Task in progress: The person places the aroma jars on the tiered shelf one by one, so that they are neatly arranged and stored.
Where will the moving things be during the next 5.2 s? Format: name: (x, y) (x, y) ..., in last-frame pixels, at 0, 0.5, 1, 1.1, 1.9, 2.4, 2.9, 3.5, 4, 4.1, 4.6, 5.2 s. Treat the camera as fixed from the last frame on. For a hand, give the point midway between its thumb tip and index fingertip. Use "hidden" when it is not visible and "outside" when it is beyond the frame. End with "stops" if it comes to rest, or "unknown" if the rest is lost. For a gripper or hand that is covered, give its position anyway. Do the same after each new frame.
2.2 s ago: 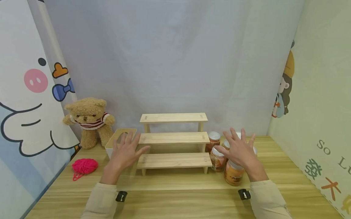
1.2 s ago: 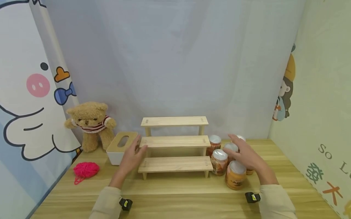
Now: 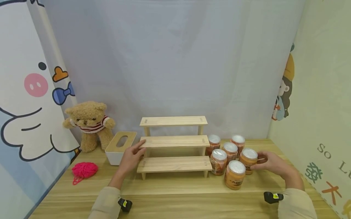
orange aroma jar with black lettering: (248, 161) (248, 161) (252, 159) (255, 157) (215, 139) (177, 128) (164, 113) stops
right hand: (244, 157) (241, 153) (245, 151) (248, 150) (209, 130) (172, 119) (161, 105) (161, 106) (162, 104) (163, 103) (174, 103) (205, 129)

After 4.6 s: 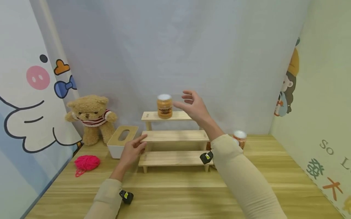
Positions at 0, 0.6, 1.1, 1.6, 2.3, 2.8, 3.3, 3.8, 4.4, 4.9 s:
orange aroma jar with black lettering: (237, 168) (237, 168) (237, 168) (236, 169) (239, 167) (246, 153) (235, 147) (213, 145) (195, 129) (193, 112)
right hand: (176, 98) (207, 125) (227, 142) (229, 156) (230, 157) (238, 144) (227, 137) (206, 136) (191, 120) (189, 104)

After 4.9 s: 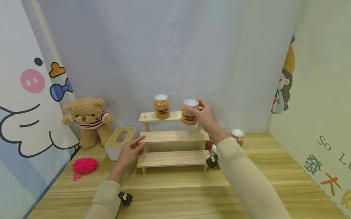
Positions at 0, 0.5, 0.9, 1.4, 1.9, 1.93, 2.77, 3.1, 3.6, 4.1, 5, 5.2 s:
orange aroma jar with black lettering: (190, 112) (190, 109) (186, 107) stops
aroma jar with patterned orange label: (237, 139) (237, 139) (237, 139) (237, 139) (237, 139) (237, 139) (237, 139) (237, 139) (237, 139) (238, 138) (239, 126) (237, 124)
right hand: (187, 104) (186, 101) (184, 100) (183, 99) (189, 102) (189, 103) (220, 117) (230, 122) (231, 129) (232, 130) (234, 118) (231, 116)

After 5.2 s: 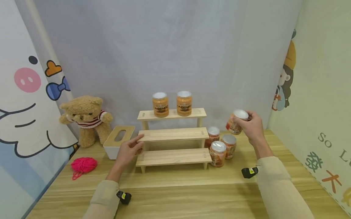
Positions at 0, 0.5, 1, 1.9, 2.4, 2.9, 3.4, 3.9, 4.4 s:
aroma jar with patterned orange label: (237, 122) (213, 123) (187, 128) (164, 128) (161, 126) stops
right hand: (231, 114) (208, 116) (182, 121) (160, 121) (158, 118) (159, 118) (172, 123) (193, 127) (216, 126)

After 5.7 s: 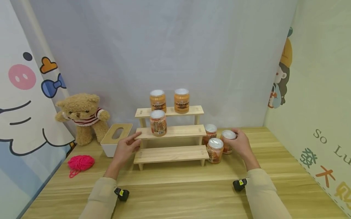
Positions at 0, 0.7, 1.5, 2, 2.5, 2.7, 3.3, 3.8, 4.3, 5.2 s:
aroma jar with yellow-orange label: (227, 142) (229, 141) (229, 129) (211, 132) (191, 130) (187, 127) (184, 123) stops
right hand: (222, 132) (223, 133) (222, 120) (205, 124) (186, 121) (182, 119) (181, 115) (181, 115) (184, 115) (207, 130)

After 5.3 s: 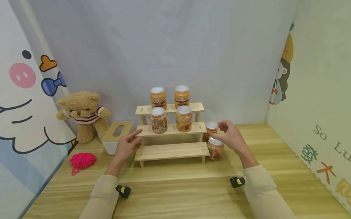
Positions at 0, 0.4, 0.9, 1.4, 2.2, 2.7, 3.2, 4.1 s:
aroma jar with shiny lid and patterned label: (216, 148) (216, 148) (215, 148) (215, 148) (219, 143) (215, 140) (196, 145) (161, 146)
right hand: (210, 129) (211, 134) (209, 139) (209, 140) (214, 135) (210, 133) (191, 138) (158, 137)

